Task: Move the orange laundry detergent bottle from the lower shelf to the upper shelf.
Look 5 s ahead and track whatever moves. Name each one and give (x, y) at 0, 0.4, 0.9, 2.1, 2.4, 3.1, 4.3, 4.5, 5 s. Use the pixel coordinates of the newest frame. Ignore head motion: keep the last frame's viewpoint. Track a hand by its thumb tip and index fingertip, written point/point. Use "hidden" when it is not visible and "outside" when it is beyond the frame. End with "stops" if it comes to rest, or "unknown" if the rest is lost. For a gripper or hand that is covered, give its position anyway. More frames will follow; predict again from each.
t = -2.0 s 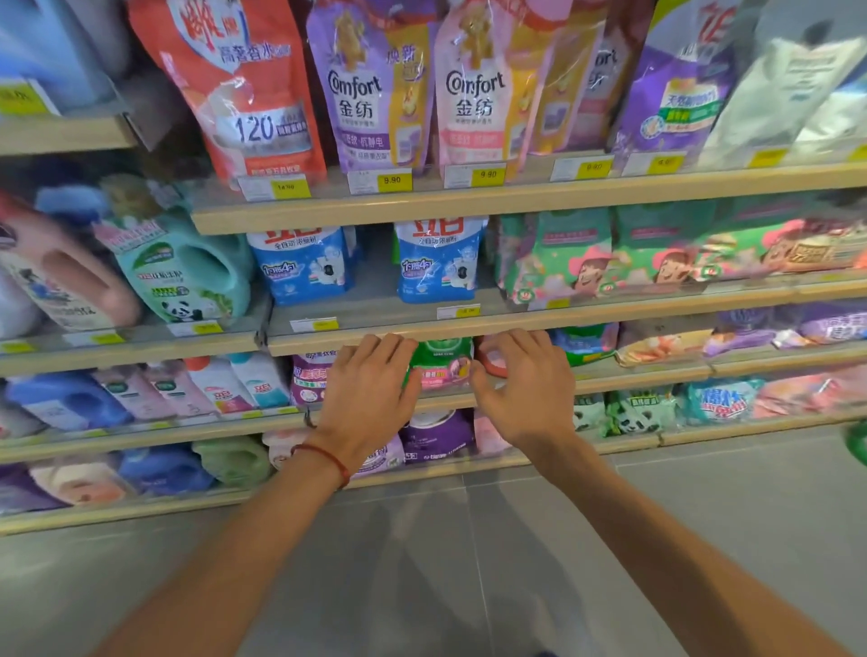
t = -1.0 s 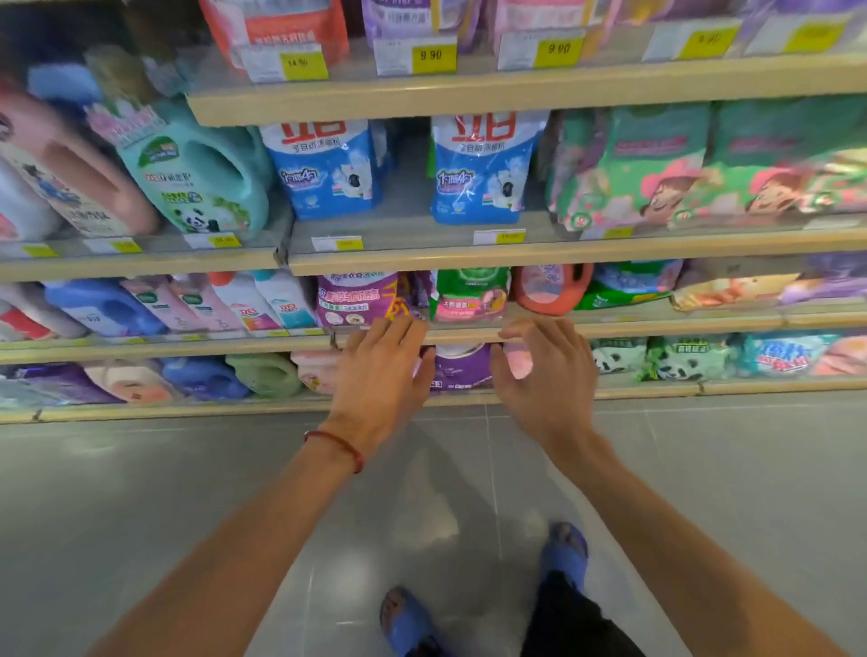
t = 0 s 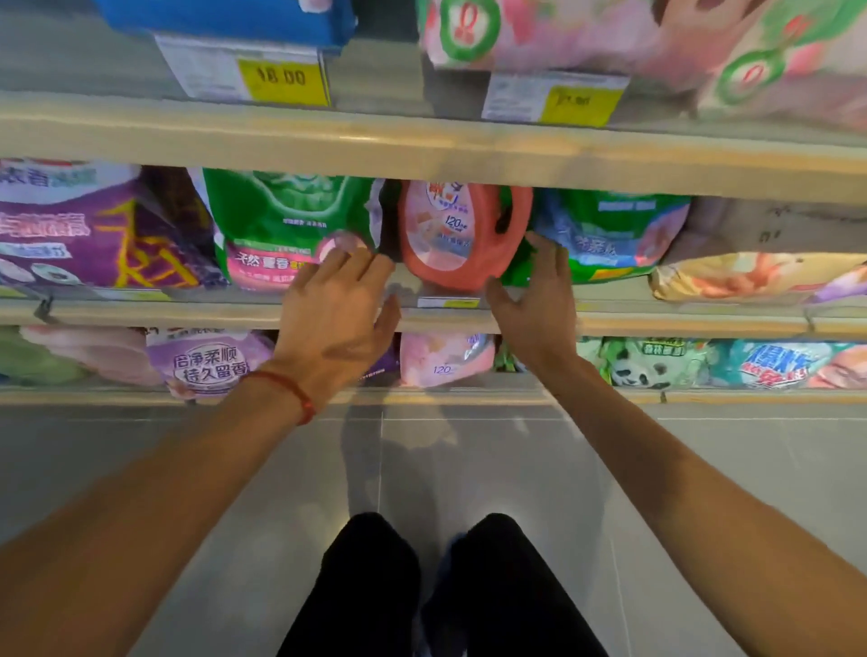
orange laundry detergent bottle: (461, 230) (461, 226) (458, 228) (475, 222) (477, 248) (440, 461) hidden hidden hidden
left hand: (386, 297)/(376, 279) (390, 275)/(382, 256) (386, 277)/(379, 258) (461, 207)/(422, 202) (465, 226)/(425, 230) (425, 503)/(407, 467) unknown
right hand: (491, 284)/(522, 240) (475, 216)/(504, 203) (462, 224)/(491, 209) (524, 167)/(523, 195) (530, 190)/(530, 220) (494, 381)/(519, 426) unknown

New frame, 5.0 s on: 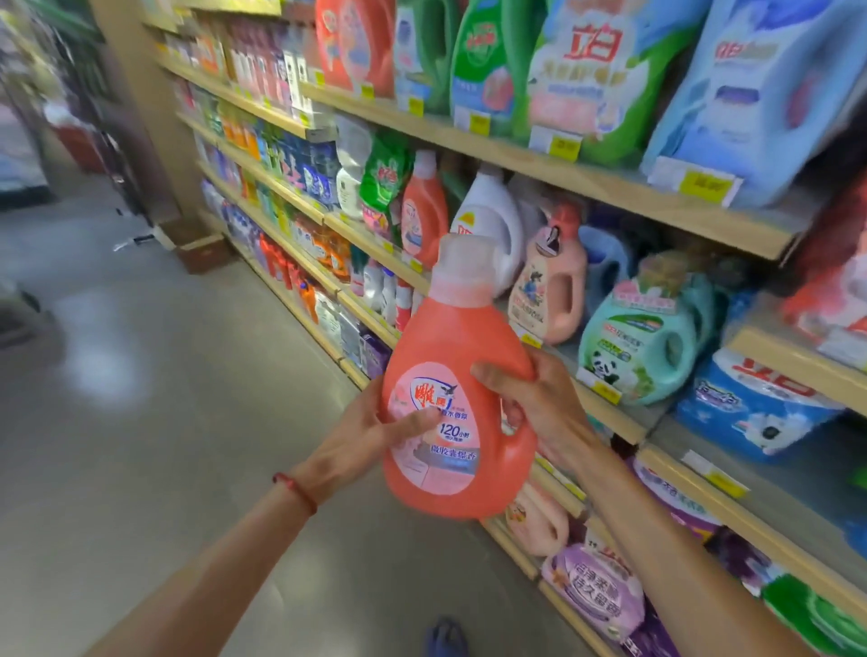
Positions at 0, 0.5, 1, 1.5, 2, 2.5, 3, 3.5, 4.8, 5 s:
orange laundry detergent bottle: (458, 400) (384, 253) (342, 208) (361, 204) (357, 197) (346, 191) (343, 190) (346, 197) (355, 200) (357, 193)
green laundry detergent bag: (386, 179) (386, 179) (386, 179) (386, 179) (386, 179) (386, 179) (383, 182) (378, 189) (324, 159) (309, 158)
left hand: (439, 417)/(429, 384) (371, 256)/(362, 246) (328, 206)/(337, 199) (349, 206)/(361, 202) (347, 204)/(363, 201) (356, 189)/(361, 176) (369, 180)/(370, 175) (362, 194)/(368, 192) (316, 151)/(303, 168) (299, 150)/(289, 165)
right hand: (471, 367)/(492, 374) (388, 224)/(402, 229) (344, 180)/(352, 189) (363, 187)/(367, 184) (359, 189)/(357, 183) (344, 181)/(363, 188) (349, 184)/(358, 183) (352, 192)/(359, 193) (351, 187)/(368, 191) (353, 178)/(366, 182)

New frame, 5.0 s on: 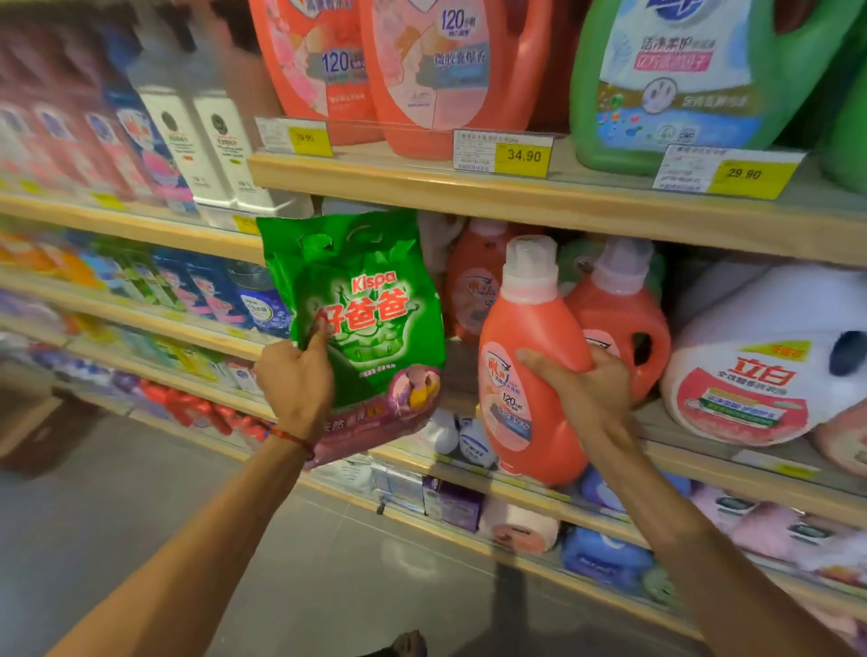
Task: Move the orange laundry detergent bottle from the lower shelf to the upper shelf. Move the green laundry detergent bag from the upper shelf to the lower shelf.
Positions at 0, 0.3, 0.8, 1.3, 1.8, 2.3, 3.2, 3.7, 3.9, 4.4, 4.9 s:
orange laundry detergent bottle: (535, 377) (508, 344) (484, 319) (474, 323) (482, 322) (484, 323) (486, 310) (486, 310) (486, 310) (486, 310) hidden
green laundry detergent bag: (366, 332) (341, 349) (341, 348) (361, 350) (382, 353) (385, 353) (410, 384) (490, 510) (595, 612) outside hidden
left hand: (323, 316)/(322, 365) (295, 338)/(298, 381) (294, 348)/(300, 374) (321, 349)/(326, 379) (346, 349)/(349, 377) (355, 341)/(354, 371) (372, 375)/(377, 386) (454, 469)/(455, 476) (550, 555)/(548, 569) outside outside
right hand: (522, 354)/(545, 348) (494, 324)/(518, 325) (471, 298)/(493, 301) (468, 307)/(488, 315) (489, 319)/(516, 311) (503, 316)/(515, 299) (454, 405)/(463, 380) (537, 537)/(541, 535) outside/(657, 648) outside unknown

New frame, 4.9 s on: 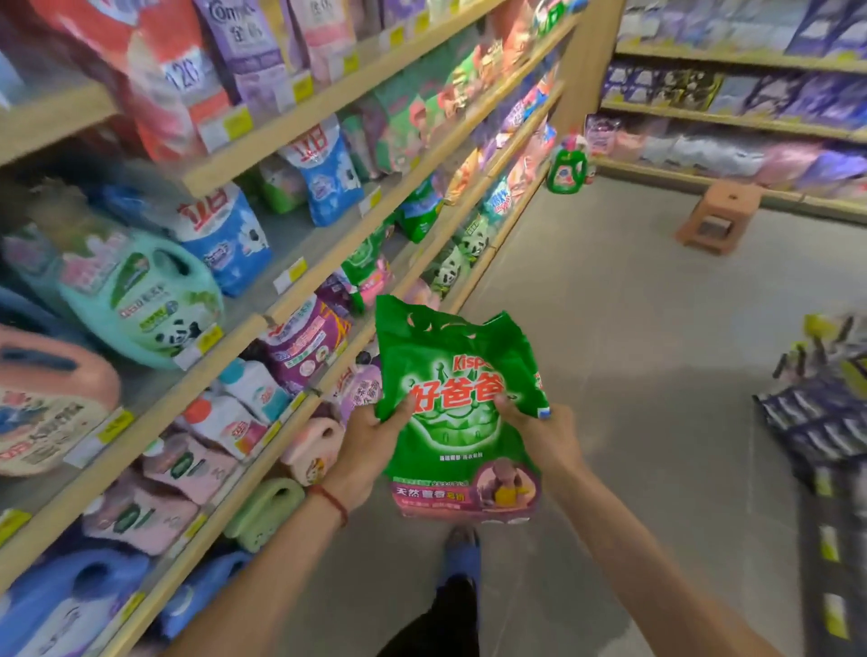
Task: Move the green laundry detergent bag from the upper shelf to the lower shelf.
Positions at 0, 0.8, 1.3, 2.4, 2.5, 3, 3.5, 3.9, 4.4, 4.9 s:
green laundry detergent bag: (461, 412) (579, 146) (551, 124) (450, 169) (448, 171) (432, 192) (418, 205) (415, 207) stops
left hand: (418, 394)/(420, 408) (532, 207)/(530, 210) (509, 203)/(503, 207) (425, 229)/(432, 241) (422, 234)/(431, 241) (404, 247)/(414, 249) (382, 233)/(373, 235) (400, 241)/(379, 245) (403, 247)/(386, 246) (391, 238)/(369, 247)
right hand: (495, 399)/(496, 408) (571, 209)/(573, 216) (538, 177)/(545, 180) (446, 199)/(452, 201) (443, 198)/(453, 199) (428, 216)/(438, 214) (399, 207)/(404, 211) (418, 242)/(408, 230) (411, 239)/(407, 228) (405, 228)/(410, 227)

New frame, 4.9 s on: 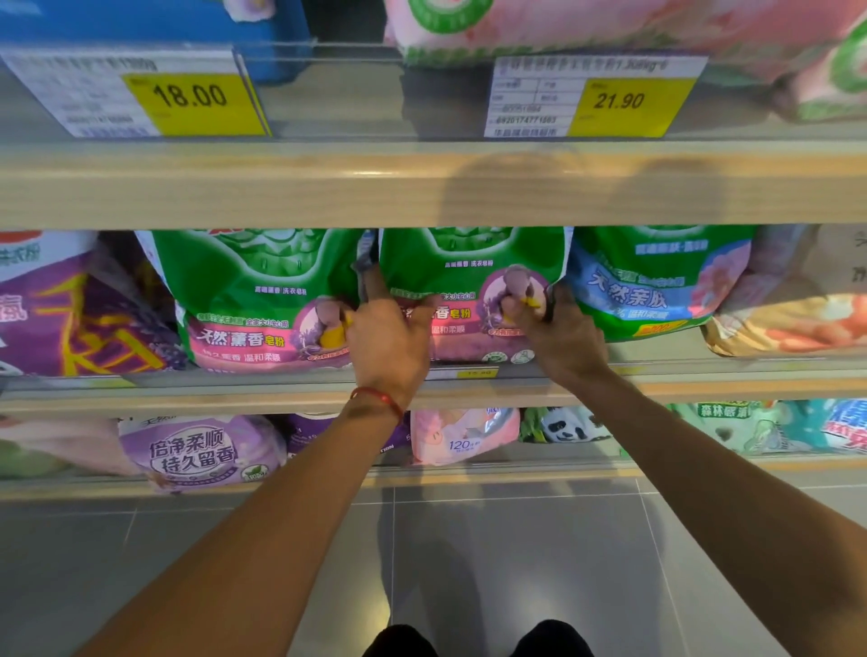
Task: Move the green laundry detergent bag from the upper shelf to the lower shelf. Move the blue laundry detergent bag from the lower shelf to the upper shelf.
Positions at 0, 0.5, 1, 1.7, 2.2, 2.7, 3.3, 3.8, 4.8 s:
green laundry detergent bag: (469, 290) (473, 288) (422, 311) stops
blue laundry detergent bag: (169, 27) (169, 27) (169, 27) (169, 27) (169, 27) (169, 27) outside outside outside
left hand: (433, 288)/(366, 260) (438, 300)/(384, 276) (419, 355)/(378, 292) unknown
right hand: (508, 295)/(540, 303) (519, 317)/(543, 308) (525, 336)/(547, 328) unknown

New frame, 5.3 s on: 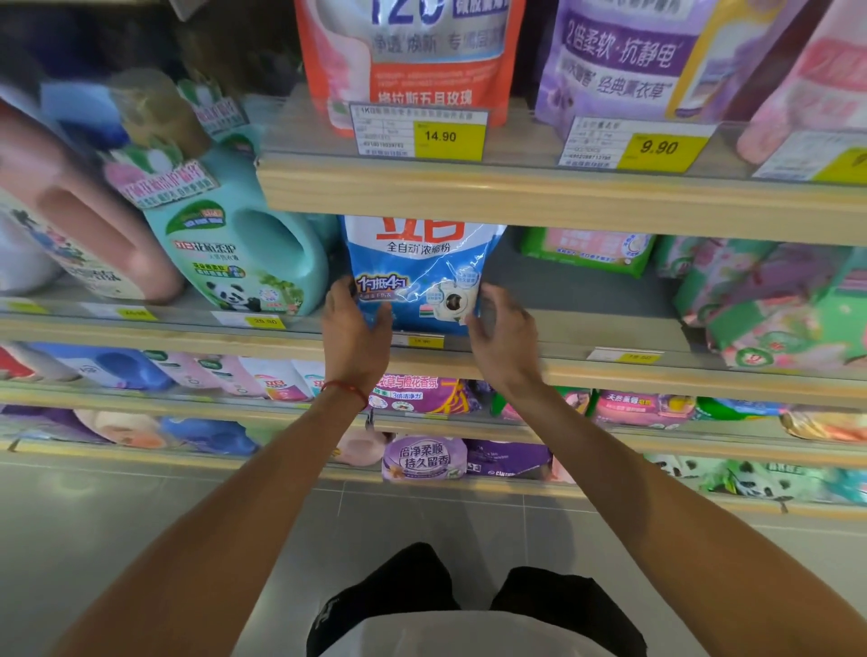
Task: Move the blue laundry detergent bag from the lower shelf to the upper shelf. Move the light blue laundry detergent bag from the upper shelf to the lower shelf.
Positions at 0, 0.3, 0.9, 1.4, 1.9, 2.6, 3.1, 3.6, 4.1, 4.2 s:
left hand: (385, 309)/(365, 288) (393, 315)/(373, 286) (476, 453)/(447, 403) (485, 655)/(444, 578) outside outside outside outside outside outside
right hand: (467, 312)/(479, 286) (462, 329)/(474, 301) (548, 465)/(558, 425) outside/(610, 598) outside outside outside outside outside outside

